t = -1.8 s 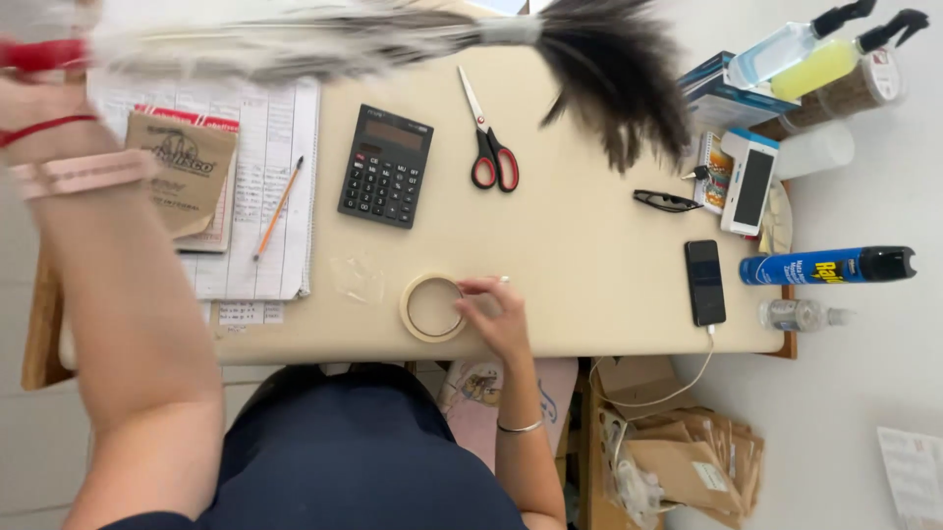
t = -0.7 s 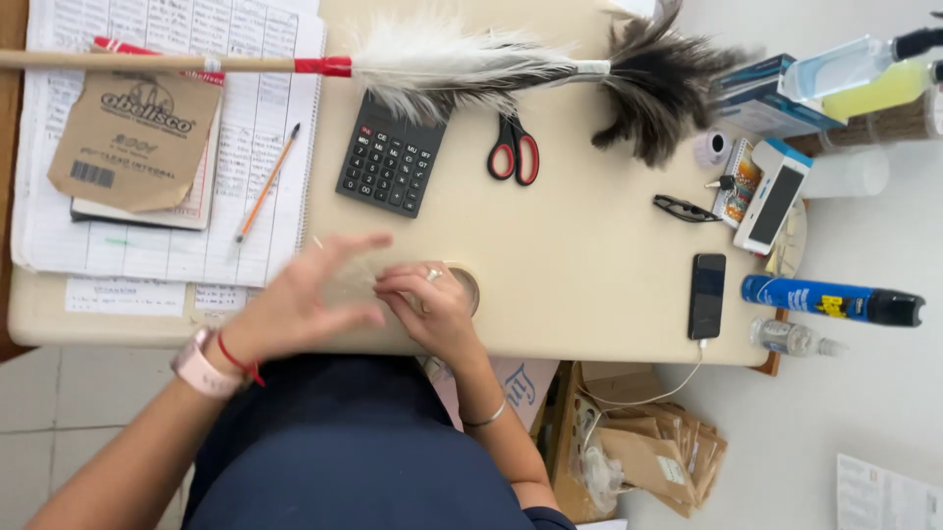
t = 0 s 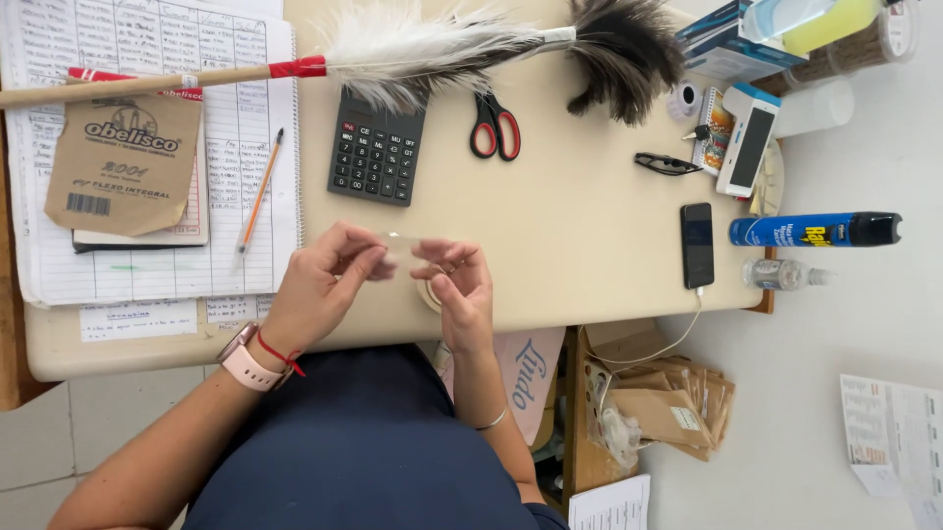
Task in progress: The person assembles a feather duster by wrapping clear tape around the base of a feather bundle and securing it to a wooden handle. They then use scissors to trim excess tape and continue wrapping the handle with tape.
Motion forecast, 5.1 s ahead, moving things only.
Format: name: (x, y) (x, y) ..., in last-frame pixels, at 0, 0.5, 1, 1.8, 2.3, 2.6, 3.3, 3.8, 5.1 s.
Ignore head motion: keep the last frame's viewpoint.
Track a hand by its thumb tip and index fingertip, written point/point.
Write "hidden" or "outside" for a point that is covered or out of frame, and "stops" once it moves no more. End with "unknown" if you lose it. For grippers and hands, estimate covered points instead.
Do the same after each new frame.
wide piece of clear tape: (401, 249) (429, 260) (420, 285) (377, 254) (366, 280) (361, 277) (359, 290) (365, 299) (359, 278)
left hand: (385, 254)/(389, 250) (372, 263)/(424, 250) (413, 291)/(407, 283) (374, 262)/(373, 270) (356, 275)/(355, 275) (347, 276)/(340, 276) (348, 303)/(348, 301) (341, 307)/(336, 274) (338, 279)/(349, 270)
right hand: (433, 276)/(449, 260) (442, 259)/(446, 253) (436, 270)/(437, 259) (421, 275)/(402, 273) (400, 272)/(387, 286) (367, 288)/(377, 279) (363, 290)/(373, 269) (388, 291)/(382, 287) (427, 302)/(419, 280)

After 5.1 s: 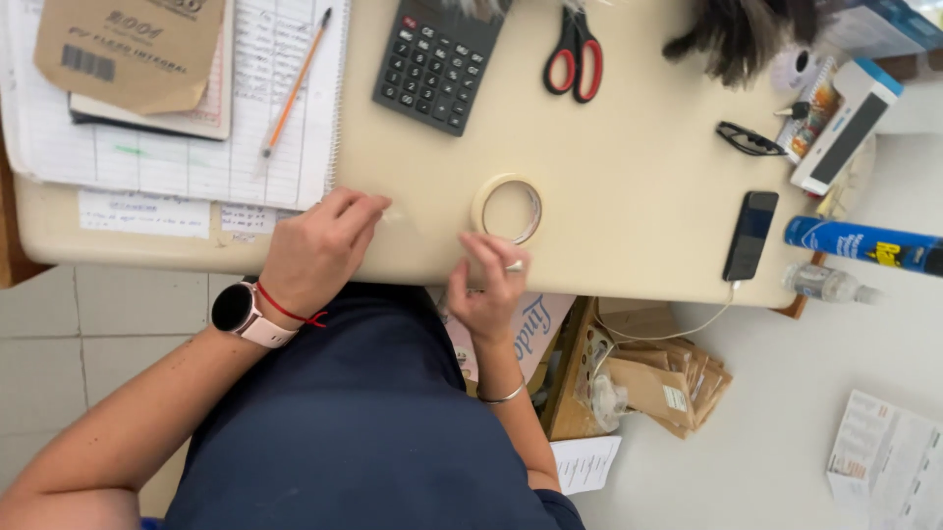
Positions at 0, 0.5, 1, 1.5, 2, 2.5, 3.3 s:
roll of masking tape: (508, 211) (486, 243) (474, 246) (486, 232) (482, 219) (475, 199) (478, 168)
left hand: (371, 216)/(385, 208) (487, 313)/(515, 220) (480, 294)/(481, 235) (477, 287)/(466, 259) (468, 277)/(458, 253) (440, 205)/(434, 202) (461, 167)/(456, 156)
right hand: (463, 258)/(461, 234) (490, 279)/(483, 255) (460, 292)/(471, 255) (440, 286)/(461, 254) (442, 276)/(460, 248) (442, 250)/(452, 223) (468, 200)/(468, 177)

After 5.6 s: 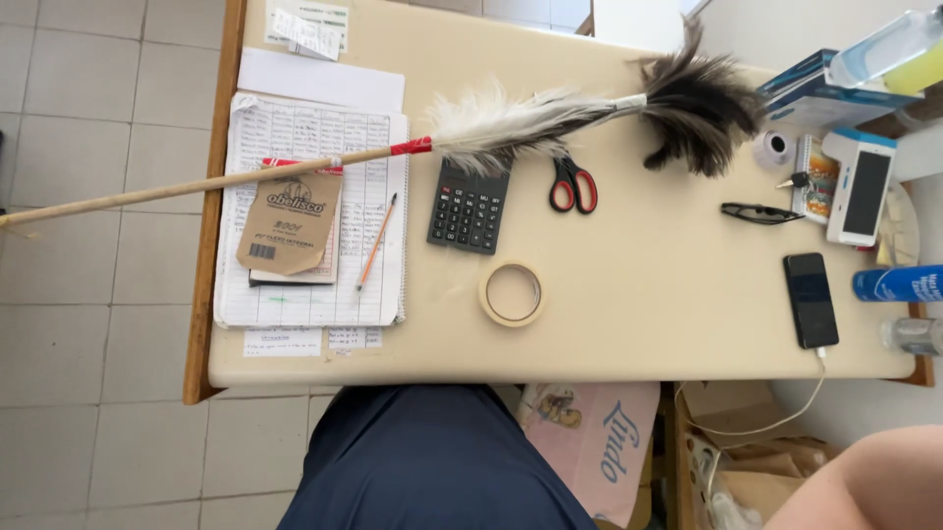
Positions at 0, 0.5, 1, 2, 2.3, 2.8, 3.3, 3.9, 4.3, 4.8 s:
wide piece of clear tape: hidden hidden hidden (458, 269) (460, 271) (462, 271) (464, 276) (467, 284) (473, 280) (479, 277)
small narrow strip of tape: hidden hidden (727, 219) (511, 233) (509, 245) (508, 240) (512, 230) (491, 239) (496, 244) (512, 238)

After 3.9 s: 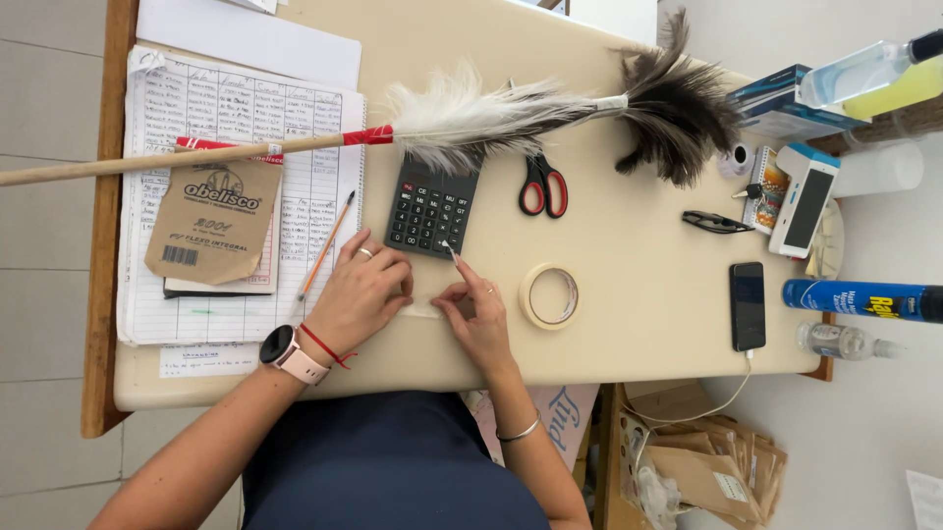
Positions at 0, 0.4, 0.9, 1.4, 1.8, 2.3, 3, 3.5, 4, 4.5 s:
wide piece of clear tape: (421, 306) (428, 302) (439, 300) (441, 303) (437, 295) (436, 293) (438, 287) (436, 286) (420, 296) (420, 296)
small narrow strip of tape: (449, 250) (454, 254) (471, 248) (475, 257) (481, 239) (463, 239) (452, 232) (445, 247) (464, 261) (459, 254)
left hand: (409, 303)/(405, 291) (418, 303)/(412, 293) (417, 303)/(414, 293) (414, 296)/(411, 287) (415, 291)/(418, 280) (411, 287)/(413, 279) (411, 286)/(412, 276) (407, 284)/(408, 279) (428, 354)/(437, 305) (421, 356)/(432, 303)
right hand: (433, 301)/(455, 257) (440, 303)/(461, 262) (445, 303)/(476, 255) (466, 294)/(474, 258) (439, 297)/(483, 247) (444, 299)/(468, 245) (439, 288)/(457, 241) (451, 290)/(452, 253) (445, 303)/(467, 264) (440, 299)/(456, 262)

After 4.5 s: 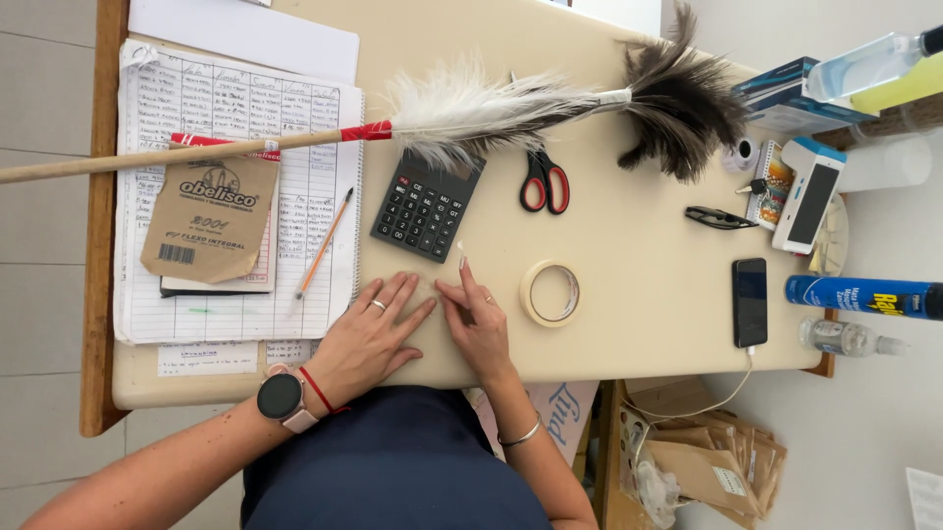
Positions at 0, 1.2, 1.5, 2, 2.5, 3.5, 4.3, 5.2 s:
small narrow strip of tape: (461, 252) (444, 249) (448, 246) (464, 252) (451, 256) (463, 277) (429, 297) hidden
left hand: (423, 354)/(434, 301) (425, 373)/(428, 309) (427, 374)/(434, 311) (428, 369)/(430, 306) (425, 370)/(428, 305) (423, 366)/(417, 302) (414, 349)/(417, 297) (418, 354)/(420, 298)
right hand: (443, 298)/(458, 260) (420, 296)/(448, 257) (436, 299)/(449, 255) (450, 297)/(466, 259) (443, 307)/(449, 265) (462, 301)/(471, 283) (434, 302)/(462, 268) (441, 290)/(476, 253)

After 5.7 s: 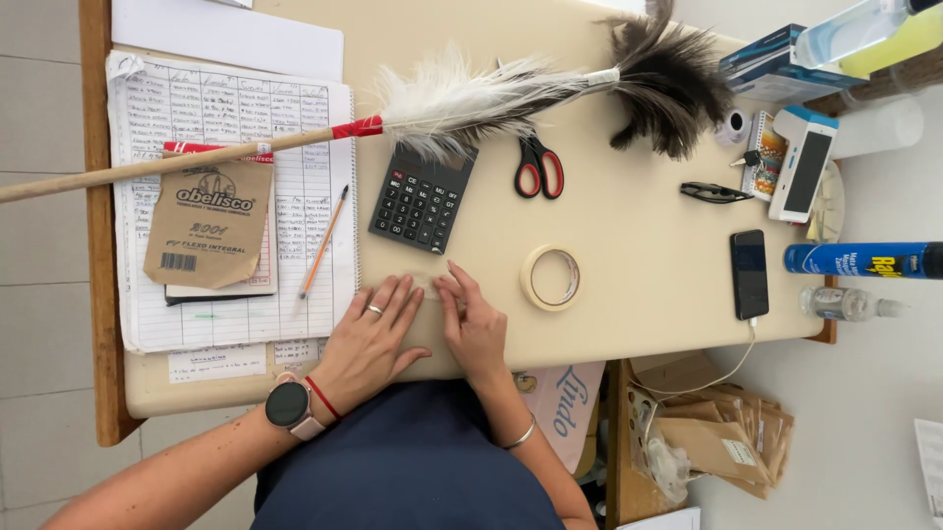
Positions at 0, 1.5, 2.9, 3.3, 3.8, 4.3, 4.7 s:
wide piece of clear tape: (429, 286) (421, 287) (434, 292) (436, 305) (238, 325) outside outside
left hand: (433, 351)/(421, 291) (431, 357)/(424, 295) (425, 332)/(420, 273) (416, 306)/(427, 282) (258, 312)/(253, 286) outside outside
right hand: (442, 290)/(445, 265) (432, 285)/(432, 290) (455, 296)/(481, 303) (466, 295)/(478, 296) (413, 272)/(422, 273) (123, 234)/(125, 229) (83, 197)/(56, 171)

